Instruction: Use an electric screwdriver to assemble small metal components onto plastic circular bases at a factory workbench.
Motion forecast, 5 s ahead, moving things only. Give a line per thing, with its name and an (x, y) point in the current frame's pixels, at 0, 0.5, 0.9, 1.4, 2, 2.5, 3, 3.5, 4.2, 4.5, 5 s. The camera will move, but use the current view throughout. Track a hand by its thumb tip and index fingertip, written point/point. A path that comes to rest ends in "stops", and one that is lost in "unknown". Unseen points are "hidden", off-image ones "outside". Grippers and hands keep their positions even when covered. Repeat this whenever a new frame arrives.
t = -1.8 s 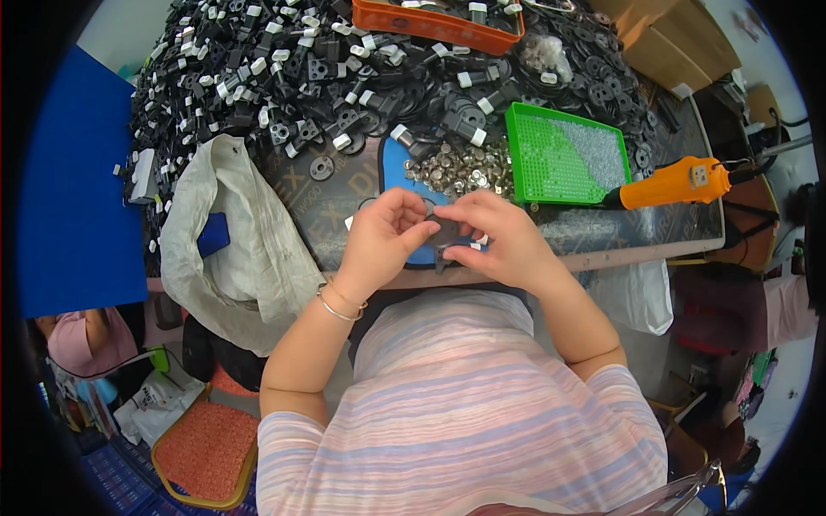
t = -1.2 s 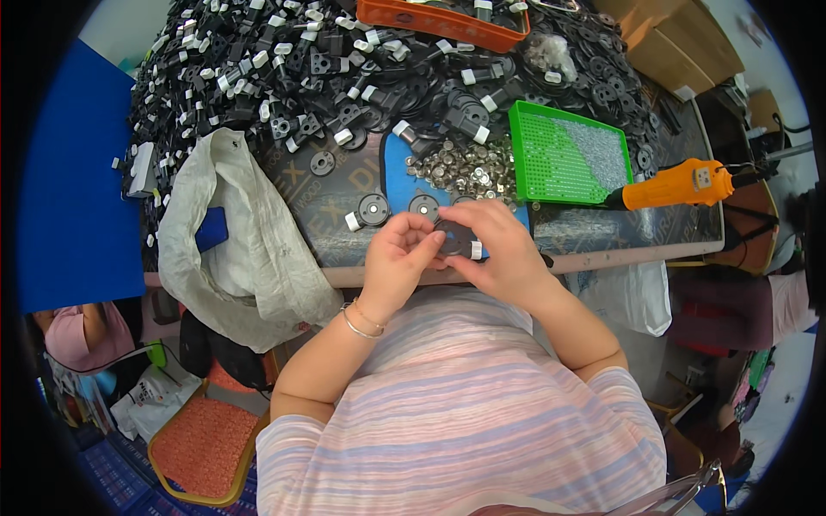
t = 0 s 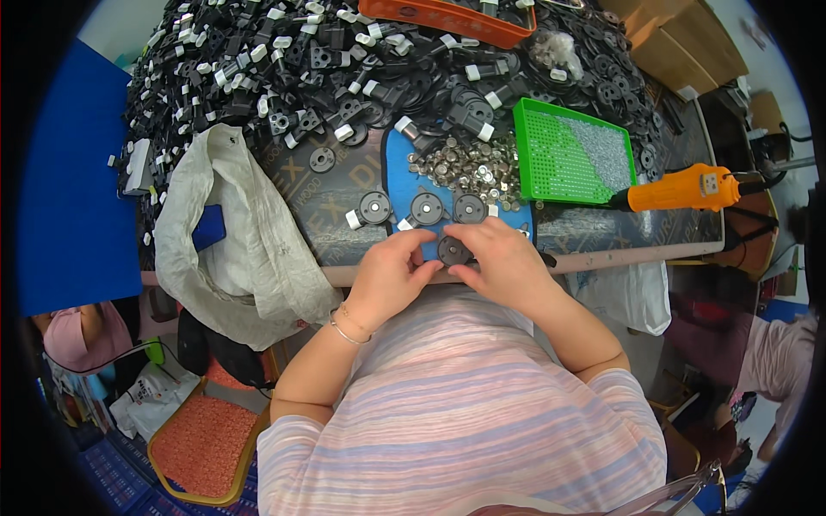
orange electric screwdriver: (681, 190) (681, 190) (681, 190) (681, 190) (681, 190) (681, 190) (681, 190) (681, 190) (678, 194) (664, 182) (667, 182)
black plastic cover disc: (321, 160) (321, 160) (321, 160) (325, 157) (316, 158) (518, 256) (524, 245) (524, 238) stops
left hand: (435, 265)/(431, 239) (439, 267)/(436, 237) (384, 214)/(372, 189) (335, 167)/(316, 148) (325, 171)/(304, 150) (492, 268)/(500, 256) (498, 267)/(509, 238) (501, 254)/(521, 224) (505, 262)/(512, 226) stops
right hand: (461, 269)/(453, 230) (458, 269)/(449, 229) (459, 269)/(447, 226) (482, 251)/(483, 205) (561, 254)/(583, 213) (506, 267)/(511, 235) (530, 258)/(540, 228) (644, 225)/(691, 215) (643, 171)/(661, 163) (633, 164)/(644, 152) (637, 160)/(647, 152)

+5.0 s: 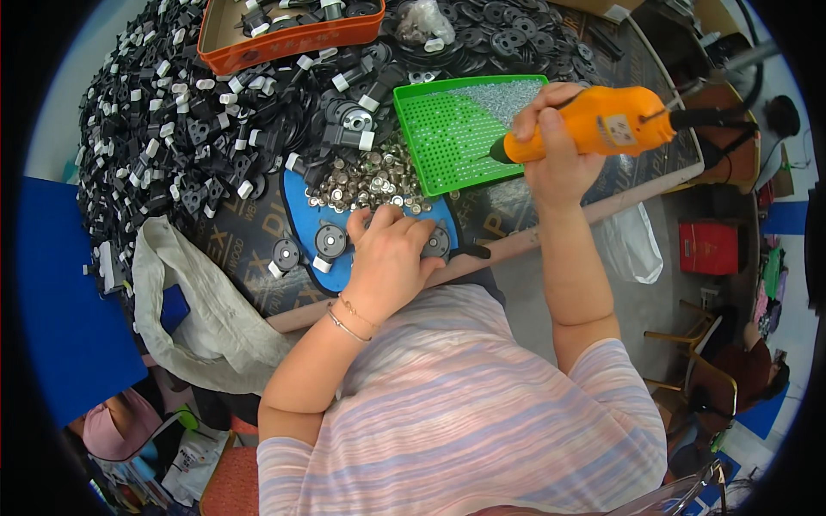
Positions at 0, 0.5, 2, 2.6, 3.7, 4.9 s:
orange electric screwdriver: (591, 125) (561, 204) (577, 132) (582, 134) (559, 212) (417, 256)
left hand: (436, 263)/(431, 229) (438, 264)/(431, 230) (439, 262)/(434, 228) (440, 259)/(433, 226) (415, 230)/(404, 219) (391, 281)/(369, 255)
right hand: (540, 112)/(551, 97) (485, 220)/(497, 183) (525, 131)/(530, 107) (528, 130)/(537, 105) (538, 227)/(519, 170) (355, 299)/(348, 271)

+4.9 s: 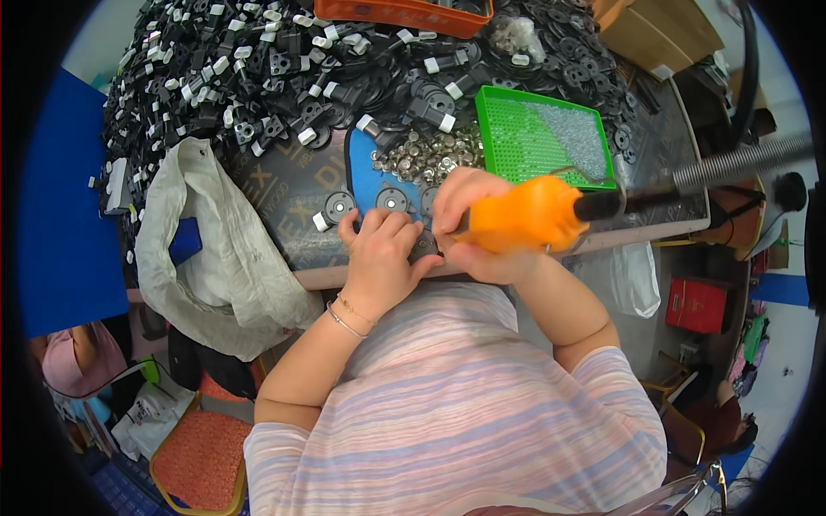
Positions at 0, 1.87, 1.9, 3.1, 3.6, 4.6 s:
orange electric screwdriver: (519, 219) (630, 167) (619, 168) (595, 176) (598, 189) (549, 169)
left hand: (433, 260)/(418, 230) (436, 219)/(429, 192) (436, 219)/(430, 192) (445, 211)/(439, 199) (442, 208)/(436, 205) (438, 219)/(435, 192)
right hand: (437, 254)/(442, 224) (585, 162)/(592, 136) (570, 171)/(574, 141) (554, 186)/(558, 153) (551, 200)/(558, 163) (473, 185)/(490, 156)

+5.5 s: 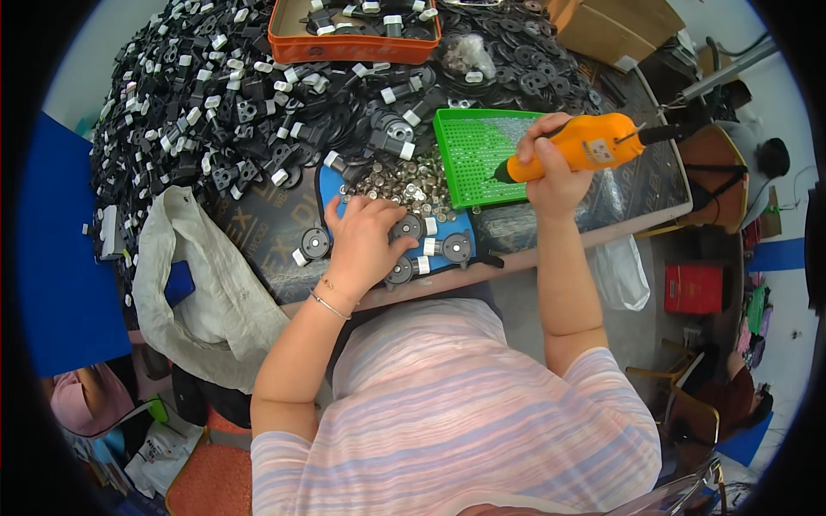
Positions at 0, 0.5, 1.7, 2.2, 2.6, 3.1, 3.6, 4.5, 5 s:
orange electric screwdriver: (577, 147) (573, 146) (480, 159) (423, 172) (392, 171) (431, 142) (572, 142) (603, 150) (342, 167)
left hand: (410, 244)/(404, 216) (415, 237)/(408, 211) (349, 262)/(325, 218) (364, 254)/(342, 217) (374, 243)/(360, 217) (374, 244)/(359, 222) (385, 244)/(370, 216) (325, 259)/(292, 221) (337, 250)/(315, 223)
right hand: (534, 142)/(549, 125) (531, 144)/(544, 127) (423, 187)/(431, 152) (363, 204)/(369, 179) (341, 207)/(343, 181) (370, 197)/(369, 160) (534, 133)/(548, 120) (569, 138)/(580, 121) (290, 214)/(286, 185)

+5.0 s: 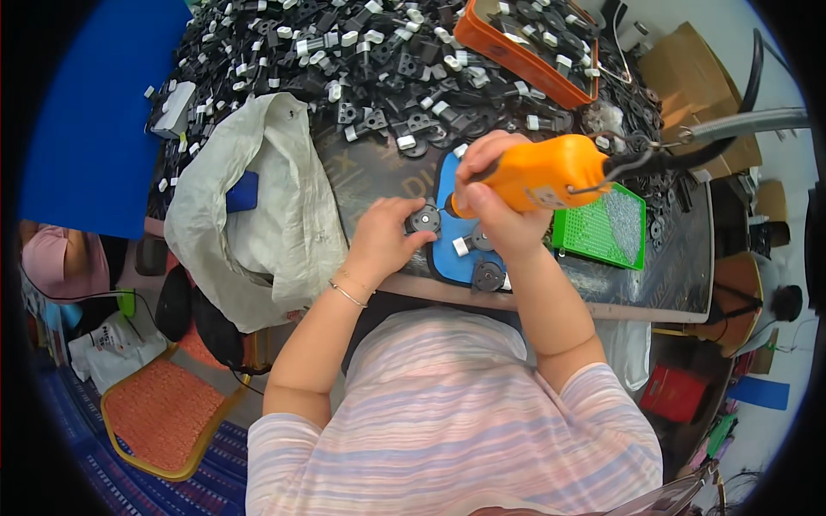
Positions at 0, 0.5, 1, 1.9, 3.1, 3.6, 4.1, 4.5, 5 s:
orange electric screwdriver: (536, 177) (501, 165) (666, 200) (673, 244) (668, 288) (660, 286) (676, 258) (674, 256) (689, 284)
black circular base with white tab: (425, 219) (427, 222) (420, 222) (558, 274) stops
left hand: (430, 237)/(419, 203) (430, 242)/(422, 208) (429, 241)/(417, 207) (557, 294)/(561, 262) (556, 284)/(562, 256) stops
right hand: (461, 189)/(474, 163) (437, 183)/(450, 159) (650, 203)/(649, 171) (649, 227)/(662, 219) (630, 282)/(645, 269) (620, 284)/(629, 268) (646, 245)/(659, 235) (645, 244)/(658, 233) (668, 280)/(672, 260)

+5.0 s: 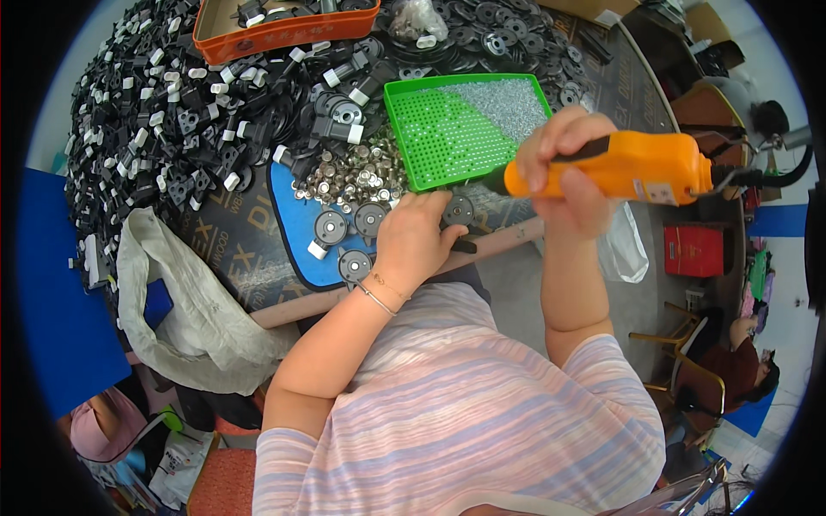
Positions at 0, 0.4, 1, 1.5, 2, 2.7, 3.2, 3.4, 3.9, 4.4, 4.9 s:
orange electric screwdriver: (612, 169) (555, 186) (593, 197) (603, 204) (599, 204) (567, 195) (538, 191) (591, 191) (575, 131) (566, 126) (521, 214)
left hand: (460, 231)/(447, 198) (460, 232)/(449, 201) (456, 232)/(452, 204) (443, 222)/(438, 217) (433, 220)/(432, 215) (462, 234)/(450, 196) (462, 227)/(451, 202) (461, 229)/(450, 198) (423, 263)/(410, 216) (420, 260)/(409, 223) (417, 258)/(413, 221)
right hand: (568, 179)/(564, 144) (485, 211)/(494, 182) (538, 219)/(537, 179) (557, 224)/(558, 181) (563, 224)/(556, 180) (491, 209)/(505, 175) (464, 224)/(471, 191) (535, 239)/(526, 193) (519, 134)/(535, 110) (510, 131)/(526, 110) (433, 250)/(443, 209)

